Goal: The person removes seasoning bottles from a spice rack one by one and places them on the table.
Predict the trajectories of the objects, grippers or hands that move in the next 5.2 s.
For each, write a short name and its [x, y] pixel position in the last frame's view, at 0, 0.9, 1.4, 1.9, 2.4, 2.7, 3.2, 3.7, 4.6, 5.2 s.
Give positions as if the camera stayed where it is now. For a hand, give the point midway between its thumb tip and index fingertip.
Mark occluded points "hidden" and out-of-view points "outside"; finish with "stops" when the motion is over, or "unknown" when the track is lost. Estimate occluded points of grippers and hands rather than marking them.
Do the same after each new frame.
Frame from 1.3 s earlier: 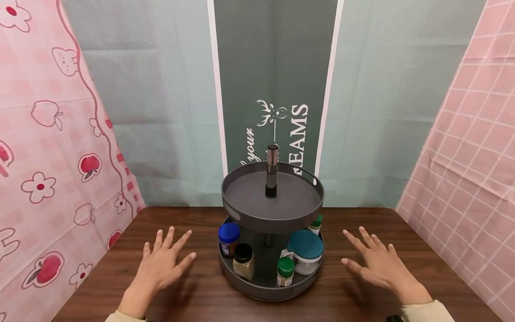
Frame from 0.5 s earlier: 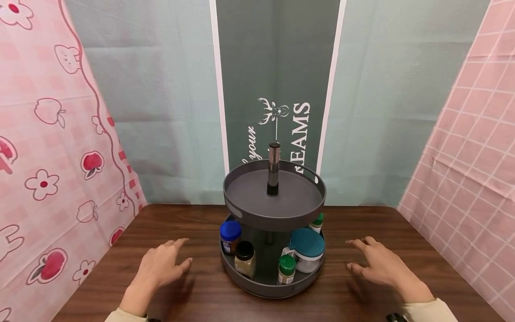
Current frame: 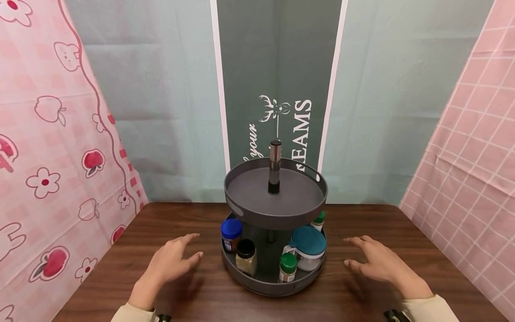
left hand: [204, 247] [218, 246] [223, 244] [229, 247] stops
right hand: [351, 256] [338, 247] [332, 244] [326, 242] [321, 243] [315, 240] [308, 241] [303, 246] [301, 246] [304, 232]

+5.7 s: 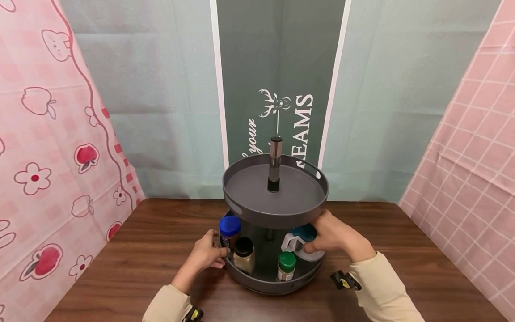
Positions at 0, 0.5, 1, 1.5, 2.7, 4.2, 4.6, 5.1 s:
clear seasoning pot with teal lid: [306, 243] [315, 245] [328, 242] [343, 242] [364, 245] stops
right hand: [307, 234] [320, 239] [329, 234] [342, 233] [366, 237] [366, 242] stops

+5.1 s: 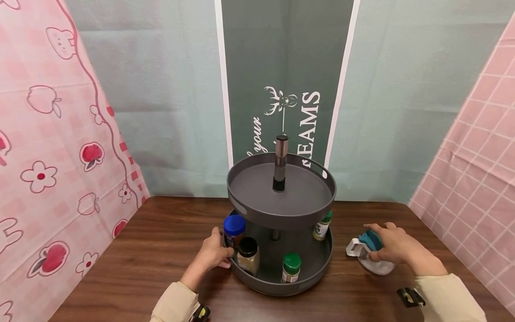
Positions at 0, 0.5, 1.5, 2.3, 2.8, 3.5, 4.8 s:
spice bottle with green cap: [291, 268] [291, 268] [291, 268] [291, 268] [291, 268] [289, 270] [300, 261]
right hand: [375, 243] [363, 245] [334, 253] [308, 263] [294, 267] [288, 276] [300, 258]

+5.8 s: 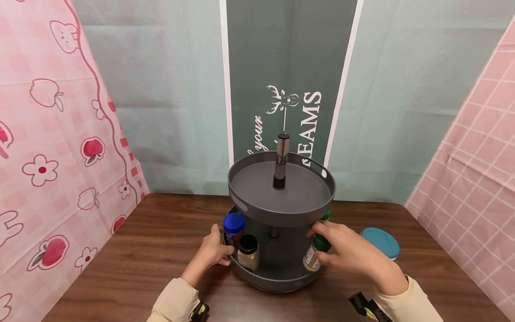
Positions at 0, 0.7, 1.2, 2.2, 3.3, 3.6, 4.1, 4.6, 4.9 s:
spice bottle with green cap: [316, 252] [340, 249] [350, 251] [391, 267] [413, 263] stops
right hand: [319, 247] [341, 243] [352, 247] [395, 262] [419, 254] stops

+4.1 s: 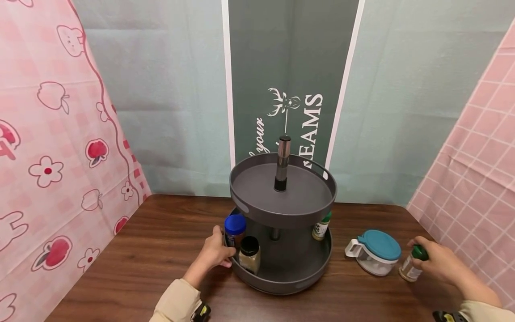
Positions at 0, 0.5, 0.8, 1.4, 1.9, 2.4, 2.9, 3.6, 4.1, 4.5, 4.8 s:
right hand: [420, 255] [418, 254] [419, 254] [411, 246] [386, 244] [360, 246] [341, 252] [335, 252] stops

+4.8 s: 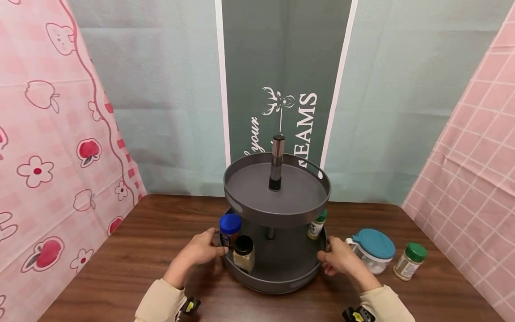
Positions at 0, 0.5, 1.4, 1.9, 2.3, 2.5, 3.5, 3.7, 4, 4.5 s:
left hand: [226, 243] [227, 251] [248, 251] [261, 256] [257, 260] [257, 261] [260, 259] [261, 256] [259, 256] [251, 254]

